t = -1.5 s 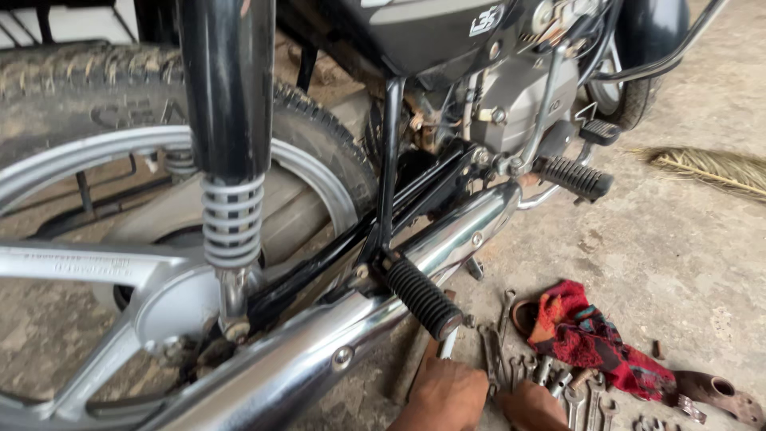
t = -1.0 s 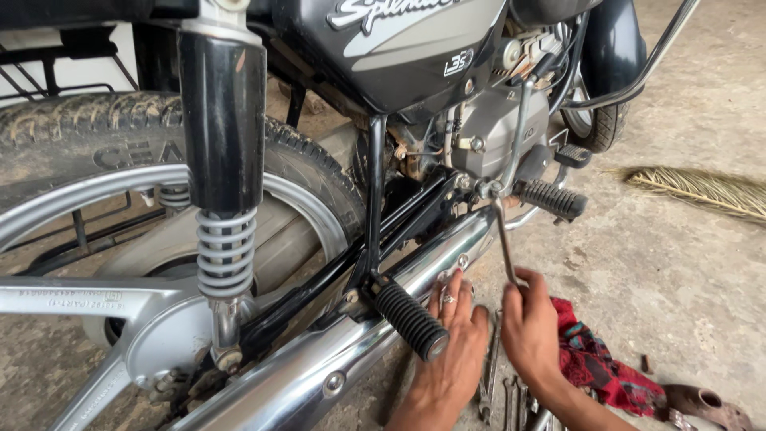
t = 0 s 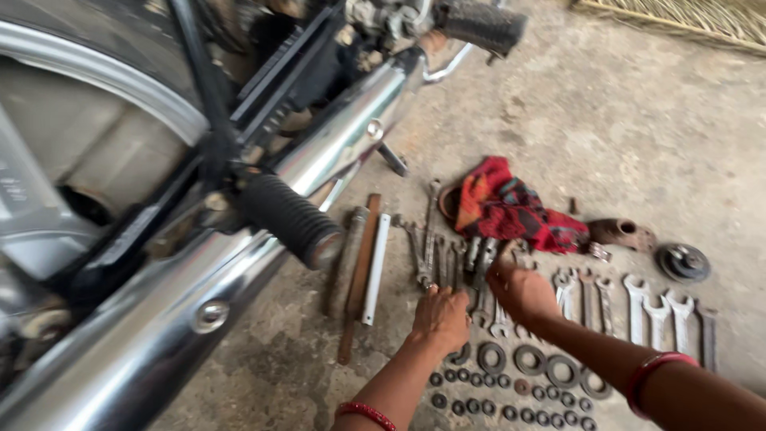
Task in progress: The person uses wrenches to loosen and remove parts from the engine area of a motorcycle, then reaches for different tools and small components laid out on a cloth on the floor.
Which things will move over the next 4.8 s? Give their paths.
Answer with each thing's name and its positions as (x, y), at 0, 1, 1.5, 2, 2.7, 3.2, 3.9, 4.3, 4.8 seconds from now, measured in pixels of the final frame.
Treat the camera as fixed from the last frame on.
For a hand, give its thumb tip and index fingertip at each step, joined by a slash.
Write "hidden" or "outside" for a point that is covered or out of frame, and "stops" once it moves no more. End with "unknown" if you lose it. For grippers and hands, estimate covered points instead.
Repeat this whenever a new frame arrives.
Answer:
small open-ended steel wrench: hidden (498, 290) (478, 154) outside outside outside (519, 274) stops
left hand: (466, 318)/(460, 306) (488, 294)/(466, 282) (427, 142)/(432, 151) (380, 64)/(408, 57) (429, 69)/(440, 66) (432, 83)/(450, 86) (505, 280)/(505, 286) (487, 310)/(479, 293) (506, 305)/(489, 293)
right hand: (490, 276)/(496, 272) (488, 274)/(495, 264) (503, 159)/(482, 146) outside outside outside (534, 271)/(526, 271) (512, 293)/(531, 289) (526, 287)/(538, 287)

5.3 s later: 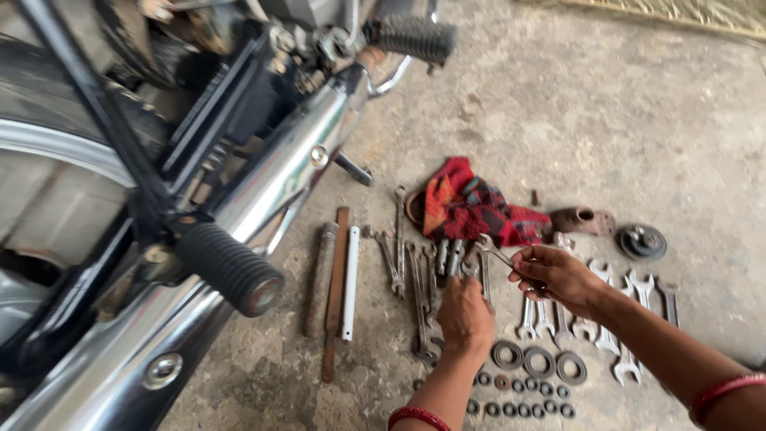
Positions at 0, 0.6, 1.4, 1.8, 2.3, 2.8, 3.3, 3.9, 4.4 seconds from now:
medium open-ended steel wrench: (507, 261) outside (276, 19) outside (493, 143) (502, 260) (515, 281) stops
left hand: (476, 297)/(474, 292) (475, 170)/(457, 170) (481, 168)/(454, 177) (481, 159)/(454, 152) (502, 191)/(488, 183) (500, 250)/(495, 258) (499, 284)/(495, 276) (506, 283)/(495, 268) (521, 298)/(526, 288)
right hand: (522, 264)/(515, 266) (449, 4)/(443, 8) outside outside (524, 147)/(514, 145) (509, 269)/(506, 269) (550, 285)/(552, 285) (567, 279)/(570, 280) (576, 279)/(579, 282)

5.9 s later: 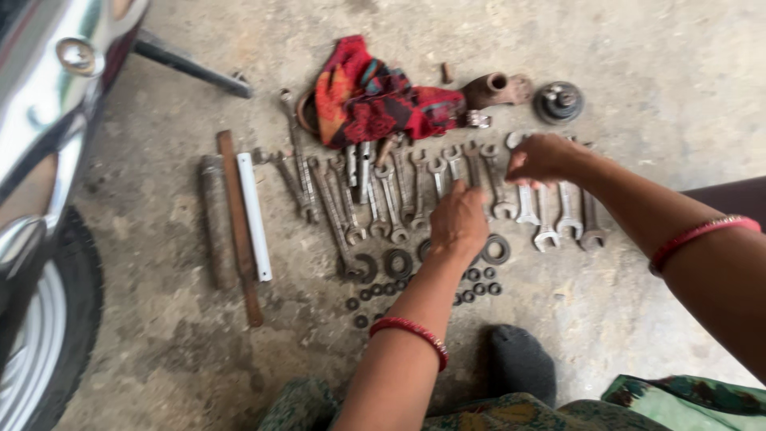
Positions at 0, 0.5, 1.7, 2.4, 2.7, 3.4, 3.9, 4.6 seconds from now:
large shiny double open-ended wrench: (566, 198) (567, 185) (567, 187) (402, 238) (366, 266) (334, 254) (338, 250) hidden
left hand: (474, 204)/(479, 201) (468, 207)/(475, 198) (480, 210)/(485, 208) (381, 147)/(386, 149) (351, 153)/(360, 129) (348, 153)/(366, 129) (361, 148)/(374, 138) outside
right hand: (508, 178)/(515, 176) (564, 167)/(566, 171) (571, 180)/(561, 183) (455, 201)/(426, 177) (424, 195)/(401, 200) (404, 206)/(398, 208) (405, 204)/(398, 204) outside

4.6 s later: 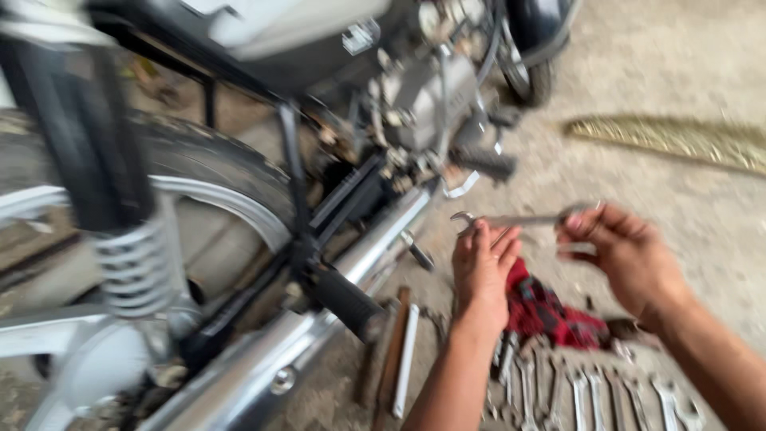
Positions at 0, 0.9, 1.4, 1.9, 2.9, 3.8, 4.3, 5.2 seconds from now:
large shiny double open-ended wrench: (524, 220) (406, 134) (405, 129) (411, 125) (423, 137) (437, 164) (425, 137) (401, 141)
left hand: (480, 225)/(487, 223) (539, 231)/(518, 234) (560, 251)/(527, 251) (450, 161)/(402, 155) (390, 154)/(395, 152) (396, 162)/(401, 168) stops
right hand: (576, 221)/(568, 221) (409, 102)/(414, 106) (409, 93)/(414, 100) (418, 92)/(418, 98) (420, 100)/(425, 97) (454, 139)/(442, 132) (422, 108)/(430, 105) (400, 118)/(402, 107)

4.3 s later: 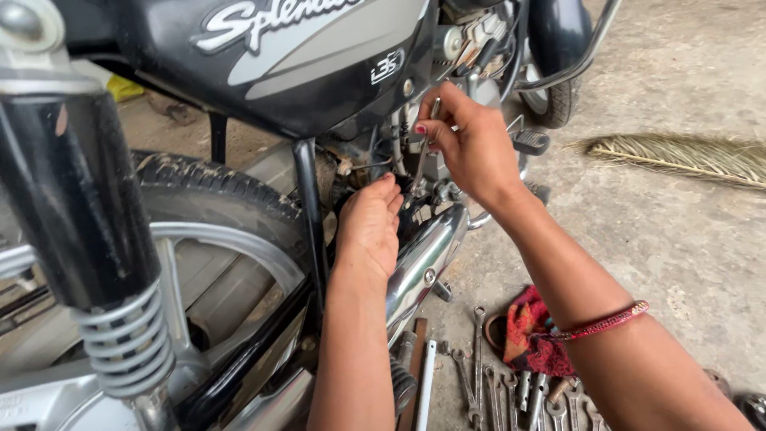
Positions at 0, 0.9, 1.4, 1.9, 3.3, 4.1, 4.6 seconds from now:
large shiny double open-ended wrench: (423, 156) (395, 158) (409, 164) (408, 163) (388, 169) (368, 183) (378, 171)
left hand: (390, 176)/(397, 175) (389, 182)/(396, 181) (395, 187)/(398, 182) (391, 191)/(394, 183) (383, 184)/(387, 167) (394, 192)/(399, 181) (393, 198)/(400, 179)
right hand: (419, 122)/(429, 119) (394, 131)/(396, 119) (399, 131)/(400, 129) (405, 128)/(407, 121) (409, 169)/(386, 165) (403, 196)/(383, 184) (397, 185)/(388, 170)

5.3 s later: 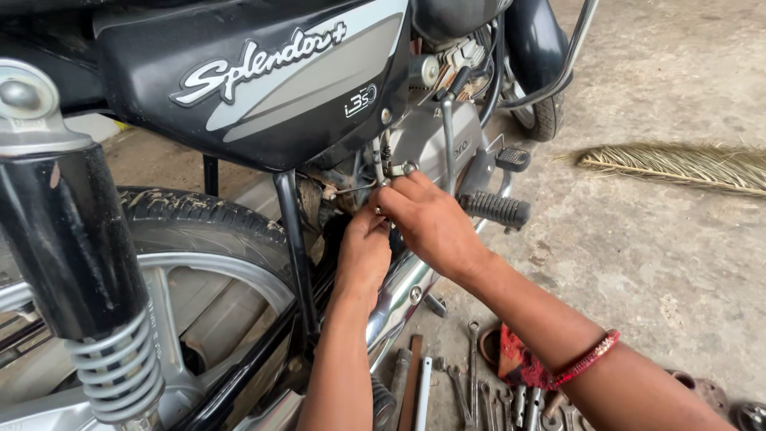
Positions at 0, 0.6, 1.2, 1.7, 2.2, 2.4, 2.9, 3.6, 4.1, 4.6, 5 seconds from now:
large shiny double open-ended wrench: (378, 208) (389, 216) (420, 176) (429, 162) (405, 163) (407, 157) (413, 156) (410, 153) (410, 152) (419, 155) (419, 157)
right hand: (396, 216)/(386, 205) (408, 219)/(397, 210) (427, 161)/(431, 148) (442, 129)/(448, 121) (405, 134)/(404, 126) (408, 126)/(410, 121) (416, 130)/(421, 124) (410, 127)/(416, 119) (409, 126)/(411, 119) (427, 127)/(430, 121) (429, 127)/(430, 119)

